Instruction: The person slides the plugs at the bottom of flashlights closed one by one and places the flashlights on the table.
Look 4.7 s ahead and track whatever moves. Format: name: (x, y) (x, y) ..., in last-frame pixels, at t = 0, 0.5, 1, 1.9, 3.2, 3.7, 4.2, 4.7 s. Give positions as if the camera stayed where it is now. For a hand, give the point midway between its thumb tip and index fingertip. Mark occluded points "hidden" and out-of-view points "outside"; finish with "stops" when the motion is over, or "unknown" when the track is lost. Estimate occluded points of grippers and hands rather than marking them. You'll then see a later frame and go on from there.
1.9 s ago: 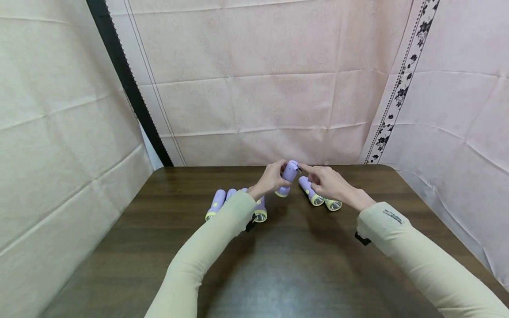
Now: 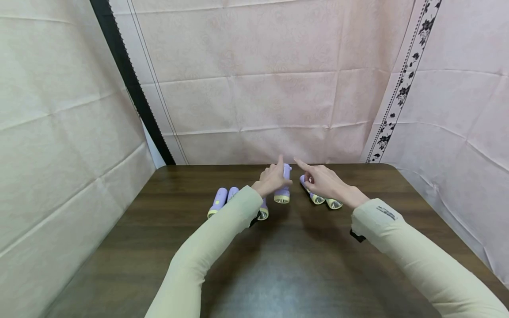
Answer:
purple flashlight with yellow rim: (284, 185) (279, 197) (278, 201) (286, 203) stops
purple flashlight with yellow rim: (311, 191) (311, 191) (311, 191) (311, 191) (306, 188) (302, 174) stops
left hand: (286, 171) (280, 185) (280, 191) (292, 179) (303, 179) (302, 170) (300, 173) (301, 175)
right hand: (298, 169) (298, 172) (300, 175) (312, 173) (323, 182) (323, 169) (317, 171) (315, 172)

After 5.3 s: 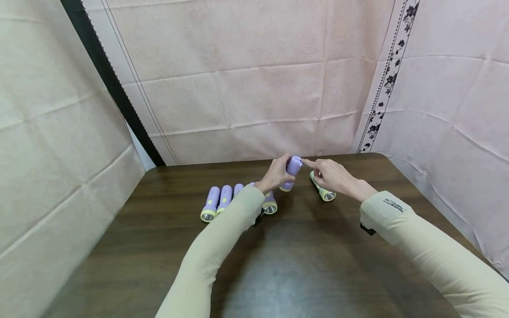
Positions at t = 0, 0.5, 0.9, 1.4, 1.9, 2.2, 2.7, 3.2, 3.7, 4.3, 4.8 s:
purple flashlight with yellow rim: (291, 173) (293, 173) (295, 174) (293, 174) (284, 189) (284, 195) (286, 199) (294, 197) stops
mint green flashlight: (322, 187) (322, 187) (322, 187) (322, 187) (322, 187) (322, 187) (322, 187) (322, 187) (328, 186) (321, 186) (314, 173)
left hand: (293, 170) (294, 170) (296, 171) (295, 168) (287, 175) (286, 181) (287, 186) (299, 176) (320, 172) (316, 175) (312, 169)
right hand: (307, 166) (306, 166) (305, 165) (304, 165) (304, 165) (305, 167) (307, 168) (317, 166) (329, 170) (332, 173) (330, 165)

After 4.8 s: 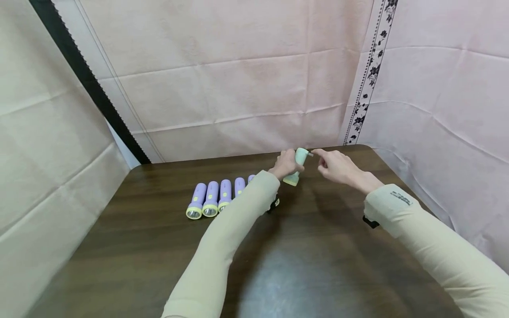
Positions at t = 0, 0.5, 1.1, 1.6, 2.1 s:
right hand: (314, 158) (310, 160) (306, 160) stops

